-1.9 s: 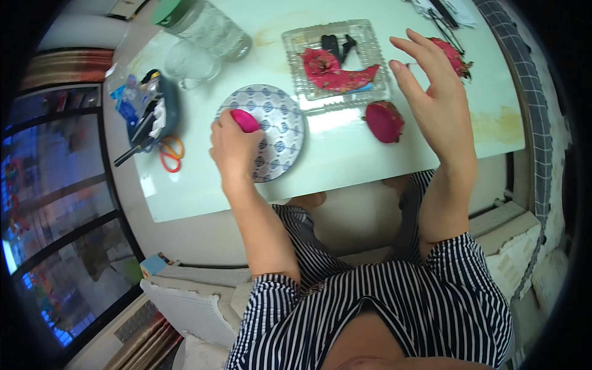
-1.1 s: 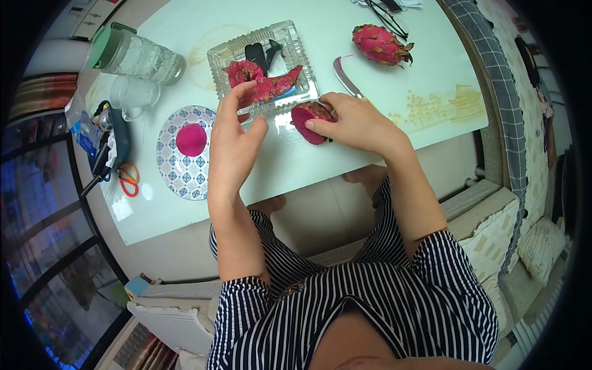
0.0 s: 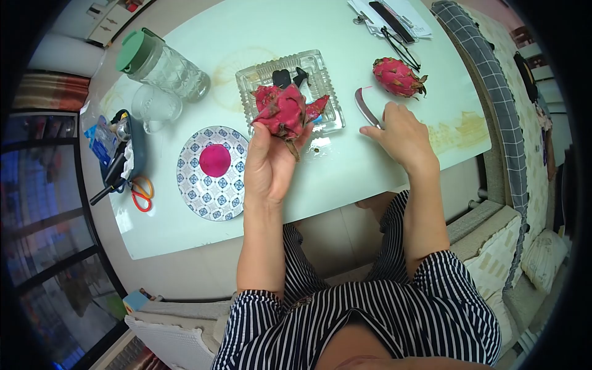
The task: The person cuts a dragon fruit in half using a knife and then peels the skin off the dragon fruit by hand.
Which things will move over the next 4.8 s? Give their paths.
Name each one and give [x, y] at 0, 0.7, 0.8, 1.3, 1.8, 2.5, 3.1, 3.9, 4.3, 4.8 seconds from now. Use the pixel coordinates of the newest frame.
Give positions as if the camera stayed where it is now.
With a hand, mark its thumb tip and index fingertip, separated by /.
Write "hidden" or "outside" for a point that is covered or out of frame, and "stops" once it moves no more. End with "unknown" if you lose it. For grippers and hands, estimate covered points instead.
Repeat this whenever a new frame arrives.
dragon fruit half: [282, 113] [286, 98] [286, 100] [279, 97] [274, 96] [269, 93] [264, 90] [292, 101] [293, 105] [288, 95]
curved knife with wooden handle: [378, 126] [334, 99] [324, 99] [321, 96] [317, 101] [310, 107] [363, 105] [361, 74] stops
left hand: [252, 120]/[278, 96] [261, 104]/[280, 84] [264, 106]/[283, 86] [286, 113]/[276, 89] [261, 109]/[271, 85] [241, 107]/[264, 82] [252, 110]/[254, 80] [318, 130]/[266, 77] [317, 133]/[271, 80] [286, 112]/[266, 83]
right hand: [368, 128]/[391, 121] [344, 108]/[338, 104] [331, 113]/[329, 103] [330, 109]/[325, 95] [325, 115]/[319, 101] [315, 124]/[312, 107] [363, 113]/[372, 106] [327, 100]/[320, 100] [321, 106]/[316, 103] [320, 106]/[315, 106]

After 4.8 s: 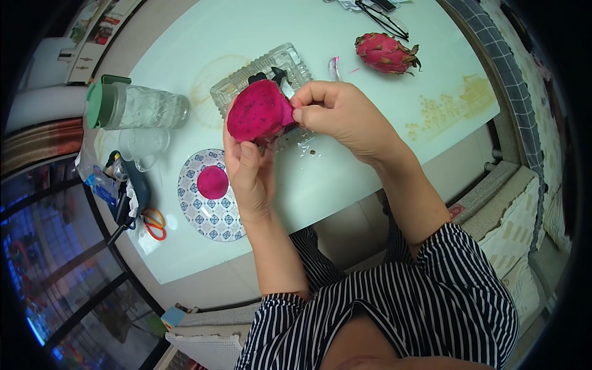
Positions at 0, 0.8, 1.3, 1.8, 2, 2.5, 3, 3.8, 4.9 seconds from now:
dragon fruit half: [258, 113] [250, 115] [252, 112] [246, 115] [244, 113] [257, 113] [249, 113] [261, 115] [210, 127]
left hand: [256, 139]/[235, 101] [241, 136]/[241, 101] [293, 127]/[219, 100] [247, 133]/[231, 100] [260, 125]/[223, 100] [295, 127]/[229, 98] [279, 124]/[225, 99] [278, 137]/[238, 100] [186, 160]/[190, 118]
right hand: [296, 116]/[292, 117] [291, 111]/[280, 114] [290, 108]/[284, 105] [294, 103]/[295, 108] [294, 95]/[289, 97] [291, 106]/[290, 103] [294, 105]/[286, 100] [295, 108]/[295, 106] [285, 103]/[277, 103]

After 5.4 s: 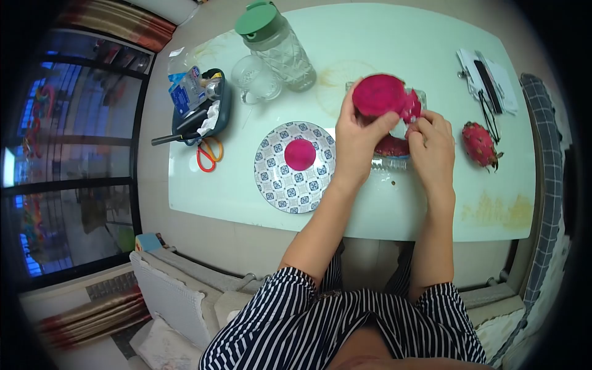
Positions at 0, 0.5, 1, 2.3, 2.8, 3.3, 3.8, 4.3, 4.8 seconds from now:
dragon fruit half: [380, 98] [357, 109] [357, 110] [349, 111] [341, 112] [363, 110] [380, 114] [391, 120] [394, 112]
crumpled white tissue: [210, 117] [210, 117] [210, 117] [188, 129] [495, 159] [456, 158] [474, 172] stops
left hand: [397, 114]/[369, 78] [370, 123]/[348, 93] [353, 119]/[351, 100] [354, 135]/[362, 122] [337, 116]/[341, 102] [354, 114]/[359, 102] [378, 128]/[370, 100] [404, 147]/[376, 97] [396, 126]/[377, 99]
right hand: [417, 132]/[412, 131] [419, 132]/[416, 124] [415, 128]/[420, 124] [204, 118]/[212, 116] [507, 170]/[495, 170] [452, 164]/[460, 154] [438, 106]/[422, 115] [417, 125]/[407, 130] [413, 124]/[407, 127]

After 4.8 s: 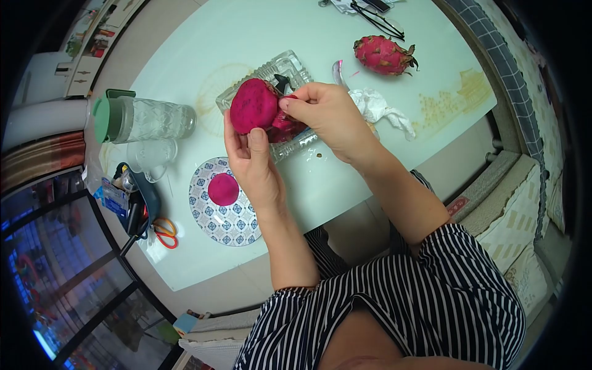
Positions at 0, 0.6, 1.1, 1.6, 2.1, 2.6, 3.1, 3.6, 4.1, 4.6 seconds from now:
dragon fruit half: [254, 106] [250, 125] [255, 124] [245, 130] [251, 129] [259, 126] [261, 130] stops
left hand: [259, 125]/[234, 105] [260, 128]/[210, 128] [256, 131]/[236, 114] [264, 128]/[221, 119] [278, 132]/[225, 116] [260, 133]/[242, 114] [251, 136]/[250, 116] [281, 131]/[230, 119] [281, 130]/[226, 120] [288, 131]/[232, 117]
right hand: [282, 102]/[280, 107] [275, 129]/[279, 122] [279, 130]/[282, 122] [280, 129]/[279, 117] [282, 137]/[287, 133] [286, 137]/[294, 140] [290, 138]/[295, 145] [286, 126]/[279, 109] [286, 128]/[275, 110] [285, 121]/[282, 111]

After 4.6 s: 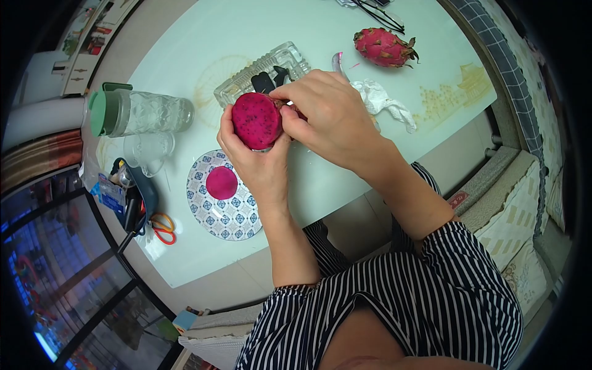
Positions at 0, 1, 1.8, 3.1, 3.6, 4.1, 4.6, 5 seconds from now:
dragon fruit half: [256, 120] [265, 120] [265, 120] [272, 125] [263, 124] [266, 127] [273, 107] [271, 100]
left hand: [288, 121]/[231, 107] [291, 126]/[240, 103] [294, 127]/[244, 103] [290, 141]/[258, 105] [275, 144]/[254, 104] [291, 144]/[250, 105] [286, 134]/[226, 106] [258, 128]/[243, 110]
right hand: [286, 110]/[283, 100] [293, 108]/[287, 95] [290, 100]/[287, 95] [291, 107]/[287, 108] [289, 100]/[283, 105] [295, 97]/[291, 105] [292, 99]/[290, 103] [296, 93]/[298, 93]

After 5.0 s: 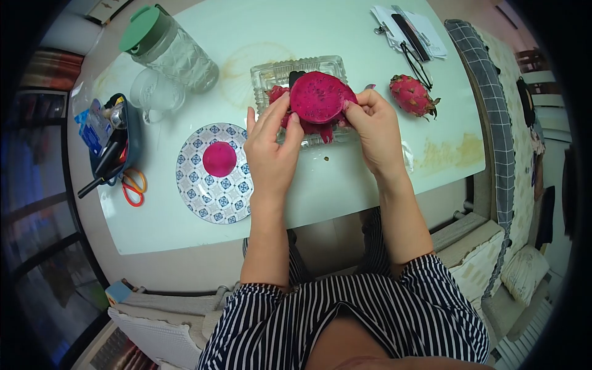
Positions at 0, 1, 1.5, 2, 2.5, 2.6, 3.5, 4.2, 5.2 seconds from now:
dragon fruit half: [318, 98] [322, 102] [329, 100] [330, 88] [313, 101] [309, 105] [304, 118] [304, 116] [263, 114]
left hand: [296, 117]/[288, 95] [282, 113]/[288, 103] [286, 115]/[294, 102] [279, 111]/[249, 95] [330, 119]/[250, 88] [325, 117]/[240, 91] [310, 120]/[251, 88] [305, 122]/[278, 88] [273, 121]/[255, 86]
right hand: [343, 102]/[343, 103] [344, 100]/[347, 103] [346, 98]/[330, 93] [352, 95]/[354, 100] [339, 105]/[343, 103] [332, 109]/[337, 106] [331, 122]/[337, 116] [347, 113]/[352, 114] [359, 92]/[359, 92]

